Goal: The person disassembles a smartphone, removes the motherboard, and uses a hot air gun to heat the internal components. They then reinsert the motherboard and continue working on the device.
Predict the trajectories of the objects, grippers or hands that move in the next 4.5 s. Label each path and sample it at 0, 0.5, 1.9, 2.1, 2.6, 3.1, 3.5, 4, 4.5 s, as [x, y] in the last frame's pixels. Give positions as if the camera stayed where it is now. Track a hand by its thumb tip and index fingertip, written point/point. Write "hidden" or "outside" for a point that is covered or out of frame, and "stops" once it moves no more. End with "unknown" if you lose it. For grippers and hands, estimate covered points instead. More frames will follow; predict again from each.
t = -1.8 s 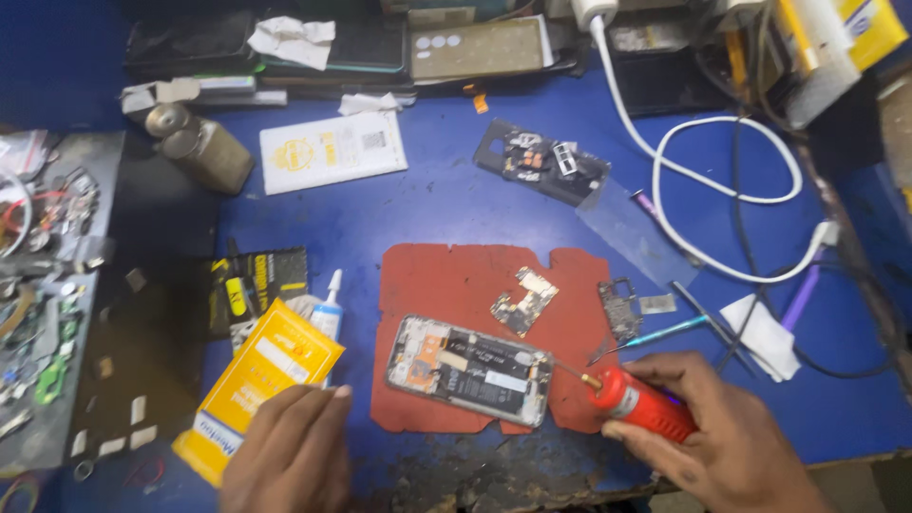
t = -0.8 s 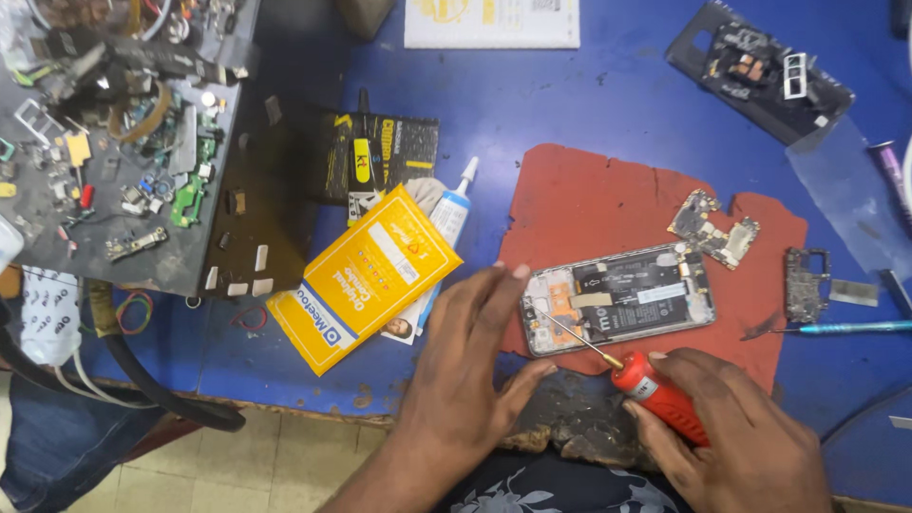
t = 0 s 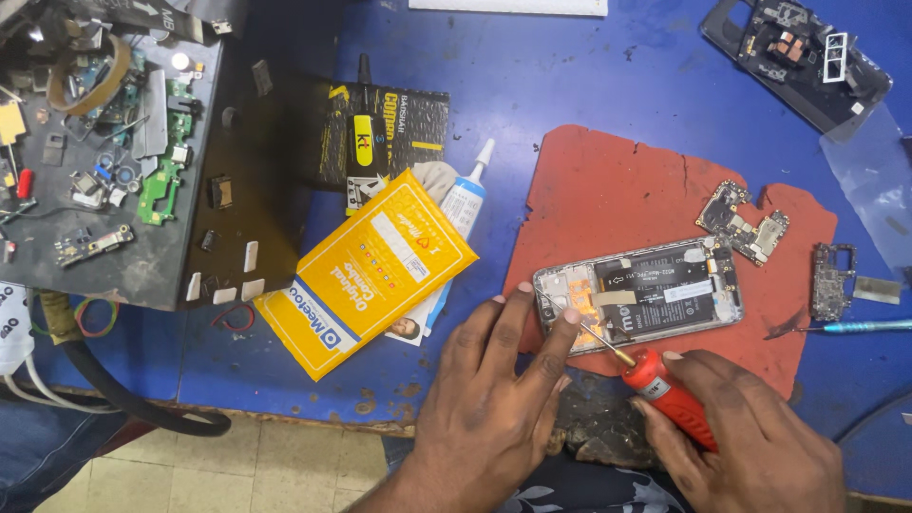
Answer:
red rotary tool with thin metal rod: [673, 398] [671, 408] [674, 430] [683, 425] [683, 430] [687, 438] [691, 443] [698, 442] [697, 433]
left hand: [555, 390]/[572, 315] [543, 394]/[577, 317] [537, 406]/[585, 340] [542, 410]/[588, 337] [538, 407]/[584, 335] [537, 409]/[583, 348] [540, 416]/[583, 352] [546, 423]/[583, 359] [543, 432]/[587, 354]
right hand: [652, 419]/[684, 365] [653, 429]/[684, 372] [654, 449]/[679, 392] [662, 446]/[693, 391] [664, 451]/[690, 395] [668, 458]/[697, 402] [674, 463]/[702, 404] [683, 461]/[708, 407] [679, 457]/[705, 400]

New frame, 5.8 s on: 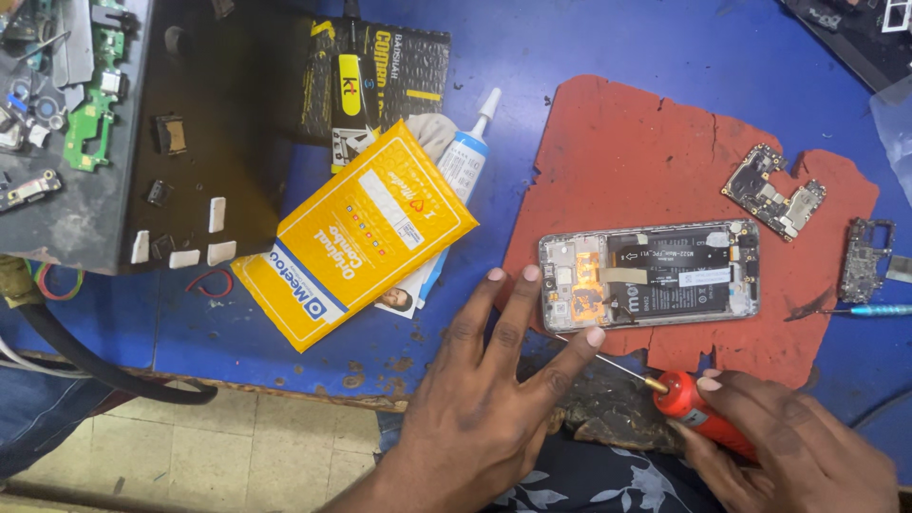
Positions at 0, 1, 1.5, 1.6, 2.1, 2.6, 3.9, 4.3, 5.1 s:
opened smartphone with exposed battery: [648, 275] [620, 268] [654, 278] [650, 277] [597, 304] [590, 310] [586, 312] [584, 312] [580, 301]
red rotary tool with thin metal rod: [708, 418] [810, 396] [823, 402] [828, 409] [790, 396] [773, 400] [784, 409] [788, 416] [802, 431]
left hand: [545, 409]/[593, 337] [581, 370]/[546, 300] [591, 318]/[727, 234] [582, 310]/[716, 225] [606, 374]/[640, 283] [639, 404]/[672, 296] [638, 392]/[701, 302] [633, 392]/[702, 307] [627, 384]/[716, 316]
right hand: [692, 441]/[719, 384] [769, 395]/[841, 347] [780, 405]/[844, 362] [782, 401]/[849, 362] [743, 406]/[795, 353] [731, 422]/[773, 361] [747, 435]/[784, 372] [750, 440]/[787, 377] [764, 453]/[809, 391]

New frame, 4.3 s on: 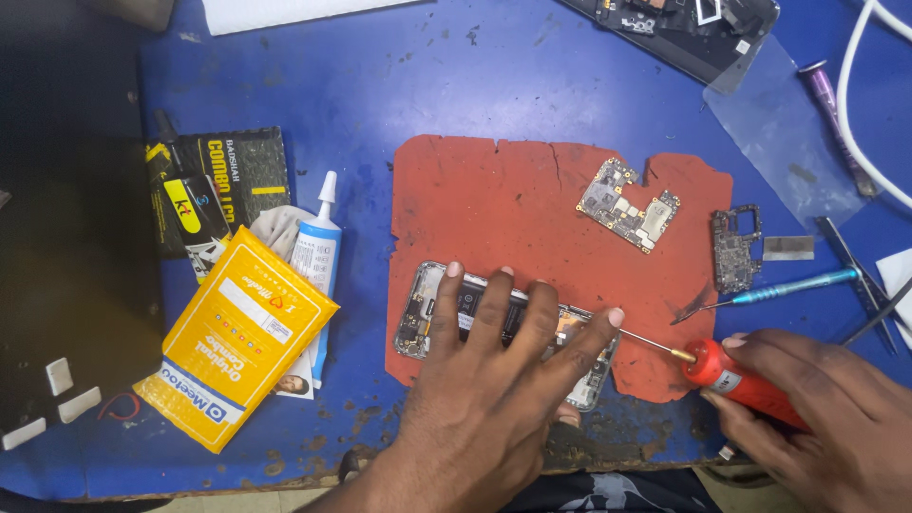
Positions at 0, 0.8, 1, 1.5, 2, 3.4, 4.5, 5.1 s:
red rotary tool with thin metal rod: [745, 385] [763, 396] [764, 401] [769, 406] [771, 417] [716, 370] [726, 382] [745, 381]
left hand: [570, 404]/[611, 312] [563, 397]/[628, 318] [569, 411]/[638, 328] [580, 409]/[652, 335] [591, 411]/[655, 341] [538, 399]/[542, 355] stops
right hand: [717, 413]/[737, 347] [734, 423]/[760, 357] [734, 423]/[761, 362] [736, 429]/[771, 371] [735, 440]/[768, 385] [689, 400]/[709, 330] [697, 408]/[717, 344] [714, 402]/[738, 345]

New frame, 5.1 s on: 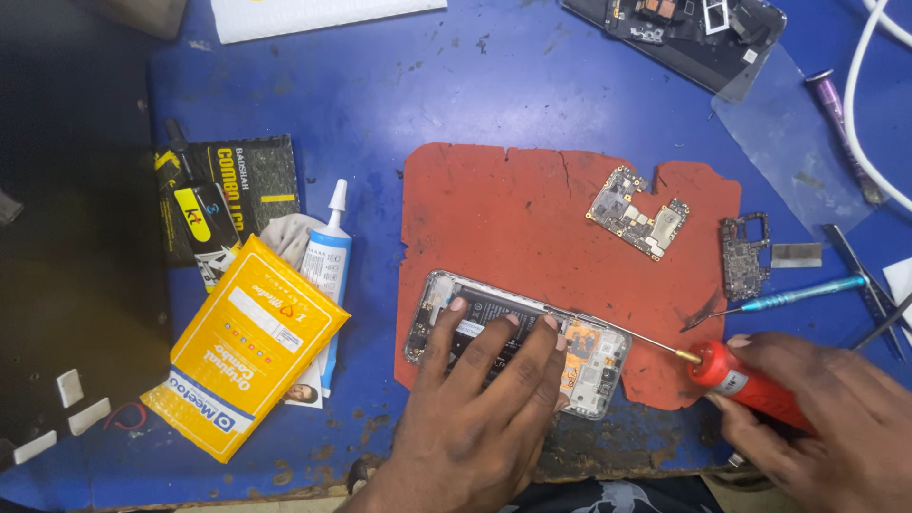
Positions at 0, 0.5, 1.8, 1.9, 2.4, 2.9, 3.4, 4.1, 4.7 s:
red rotary tool with thin metal rod: [750, 386] [751, 383] [693, 453] [680, 456] [660, 465] [770, 387] [729, 401] [711, 400] [715, 384]
left hand: [545, 409]/[550, 358] [551, 407]/[550, 361] [474, 429]/[470, 418] [473, 438]/[465, 443] [416, 485]/[421, 499] [404, 387]/[368, 363] [415, 374]/[420, 344] [428, 350]/[410, 356] [389, 365]/[365, 392]
right hand: [719, 408]/[742, 350] [722, 408]/[743, 344] [702, 476]/[665, 392] [692, 481]/[655, 402] [684, 489]/[646, 429] [753, 381]/[741, 336] [694, 410]/[729, 349] [680, 416]/[707, 348] [680, 401]/[722, 342]

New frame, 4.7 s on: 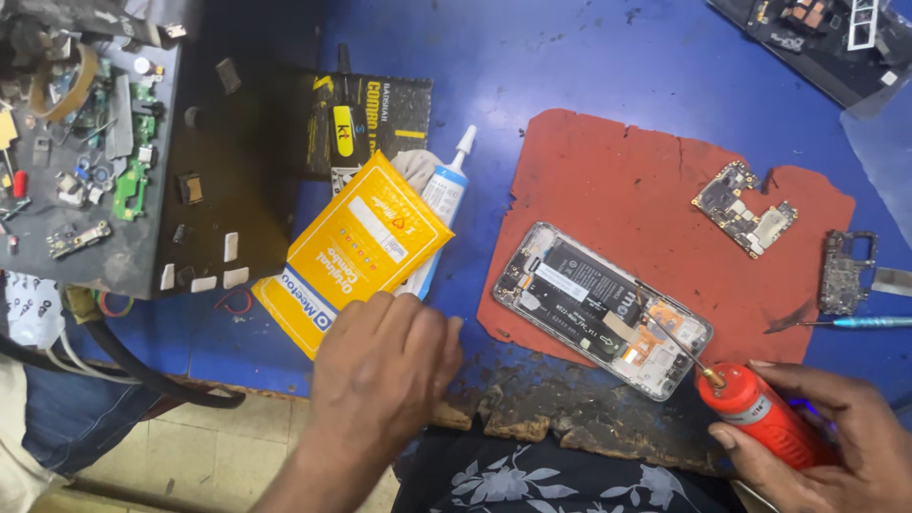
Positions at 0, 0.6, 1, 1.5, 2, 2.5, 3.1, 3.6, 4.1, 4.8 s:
opened smartphone with exposed battery: [601, 311] [601, 311] [606, 313] [622, 292] [623, 293] [622, 292] [622, 292] [623, 293] [634, 284] [634, 279]
red rotary tool with thin metal rod: [767, 418] [773, 419] [770, 418] [747, 415] [733, 422] [731, 421] [730, 421] [752, 430] [728, 457] [722, 484]
left hand: [452, 324]/[428, 342] [460, 365]/[475, 325] [524, 333]/[567, 249] [584, 372]/[562, 292] [568, 381]/[585, 328] [568, 381]/[582, 329] [565, 382]/[583, 330] [553, 397]/[571, 309] [571, 386]/[545, 294] [584, 390]/[543, 297]
right hand: [725, 428]/[782, 378] [732, 425]/[782, 371] [731, 427]/[786, 375] [720, 440]/[749, 368] [711, 446]/[736, 381] [712, 446]/[732, 378] [710, 448]/[729, 378] [718, 450]/[746, 377] [707, 481]/[727, 417] [704, 512]/[724, 449]

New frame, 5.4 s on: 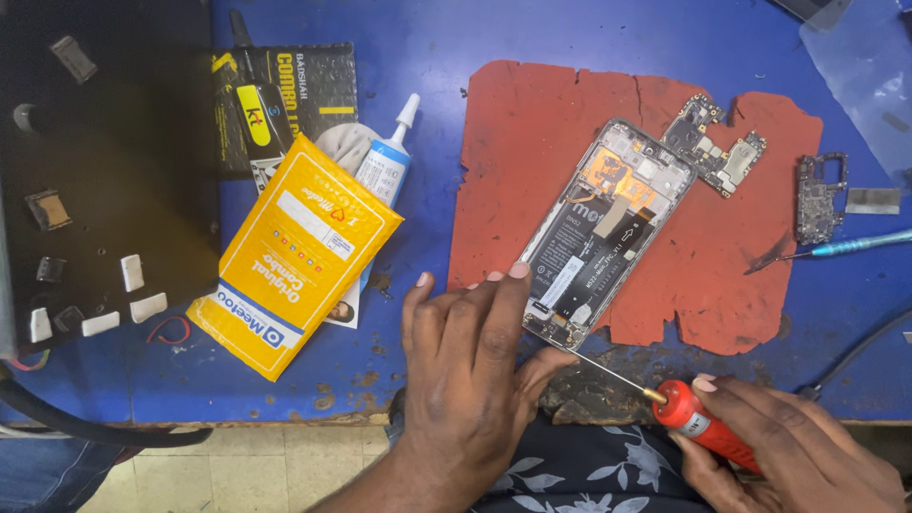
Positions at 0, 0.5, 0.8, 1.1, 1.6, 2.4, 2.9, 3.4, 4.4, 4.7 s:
red rotary tool with thin metal rod: [708, 426] [706, 428] [709, 428] [712, 430] [703, 424] [681, 409] [667, 401] [666, 403] [691, 417] [737, 414]
left hand: [571, 364]/[517, 269] [570, 361]/[517, 267] [570, 361]/[518, 267] [567, 360]/[520, 267] [570, 360]/[523, 268] [572, 361]/[526, 270] [560, 359]/[522, 258] [557, 358]/[519, 258] [546, 358]/[514, 268] [543, 364]/[542, 313]
right hand: [692, 447]/[712, 386] [695, 454]/[712, 394] [697, 456]/[710, 394] [708, 446]/[718, 401] [693, 454]/[702, 400] [670, 428]/[684, 378] [658, 420]/[674, 365] [657, 419]/[672, 366] [675, 439]/[691, 387] [705, 441]/[734, 370]

